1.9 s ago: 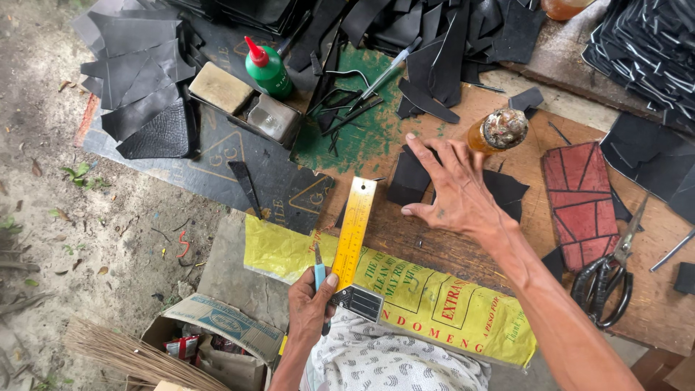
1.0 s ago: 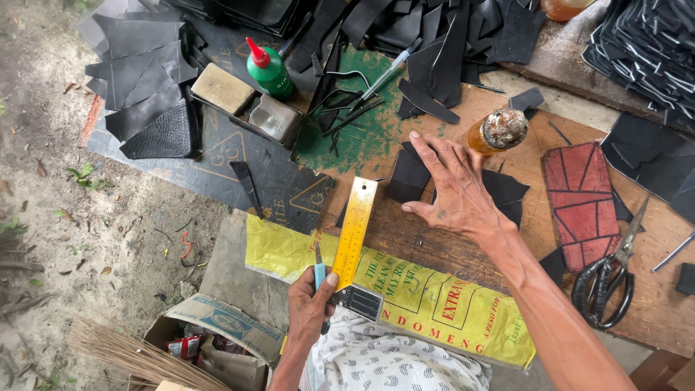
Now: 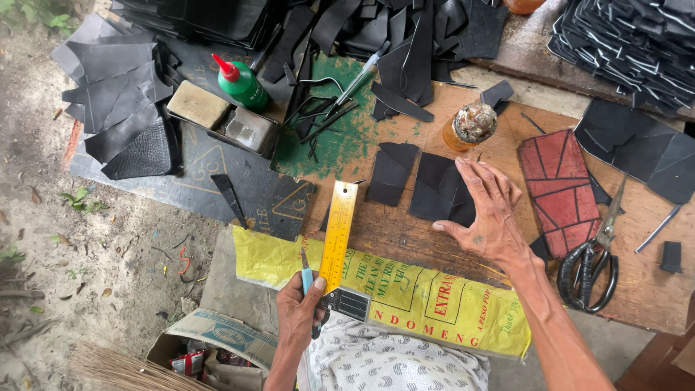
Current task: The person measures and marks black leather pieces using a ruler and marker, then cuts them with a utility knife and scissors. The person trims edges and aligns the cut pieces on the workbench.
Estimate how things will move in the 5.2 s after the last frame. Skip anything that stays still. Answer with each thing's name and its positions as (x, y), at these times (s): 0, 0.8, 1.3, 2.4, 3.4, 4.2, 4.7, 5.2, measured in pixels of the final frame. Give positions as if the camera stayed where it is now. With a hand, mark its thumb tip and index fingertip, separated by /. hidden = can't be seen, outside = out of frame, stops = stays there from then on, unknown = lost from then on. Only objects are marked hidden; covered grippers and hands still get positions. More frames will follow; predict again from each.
yellow try square ruler: (337, 248) (328, 244) (328, 244) (323, 244) (326, 244) (343, 244) (344, 242) (357, 240)
light blue utility knife: (307, 280) (300, 278) (301, 278) (296, 278) (298, 278) (308, 278) (310, 279) (323, 277)
left hand: (320, 278)/(322, 282) (312, 278)/(314, 278) (313, 278)/(315, 278) (310, 279)/(311, 279) (311, 279)/(312, 279) (327, 276)/(328, 278) (329, 277)/(328, 278) (341, 275)/(343, 277)
right hand: (431, 232)/(459, 163) (472, 235)/(503, 174) (473, 226)/(541, 159) (478, 225)/(523, 200) (460, 234)/(475, 196) (404, 211)/(399, 202) (359, 163)/(351, 149) (356, 164)/(351, 148)

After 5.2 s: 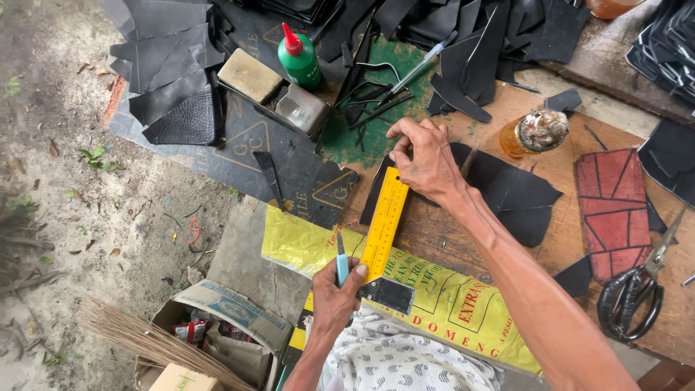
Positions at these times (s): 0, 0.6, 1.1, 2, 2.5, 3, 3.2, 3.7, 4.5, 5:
yellow try square ruler: (381, 234) (386, 227) (386, 224) stops
light blue utility knife: (342, 266) (346, 260) (346, 257) stops
left hand: (362, 266)/(362, 268) (367, 258)/(370, 260) (369, 256)/(370, 256) stops
right hand: (394, 155)/(391, 139) (397, 154)/(397, 136) (424, 136)/(422, 132) (404, 203)/(404, 168) (588, 80)/(561, 32) (517, 127)/(512, 89) (410, 193)/(409, 165) (393, 209)/(397, 171) (390, 203)/(382, 171) (389, 201)/(379, 171)

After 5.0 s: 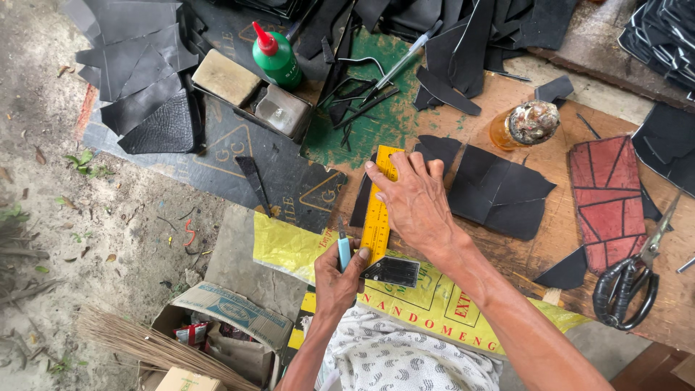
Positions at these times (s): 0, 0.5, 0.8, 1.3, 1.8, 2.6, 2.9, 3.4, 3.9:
light blue utility knife: (344, 251) (343, 249) (344, 251) (343, 251) (346, 253) (367, 186) stops
left hand: (366, 248)/(364, 248) (367, 247)/(365, 248) (367, 249)/(366, 247) (366, 249)/(365, 248) (361, 254)/(362, 257) (367, 195)/(369, 185) (368, 192)/(368, 184) (370, 195)/(369, 185) (370, 200)/(368, 189)
right hand: (380, 195)/(368, 165) (381, 195)/(368, 164) (381, 196)/(368, 164) (380, 199)/(374, 159) (369, 232)/(388, 166) (382, 228)/(384, 165) (384, 230)/(383, 167) (387, 229)/(383, 167) (392, 233)/(383, 167)

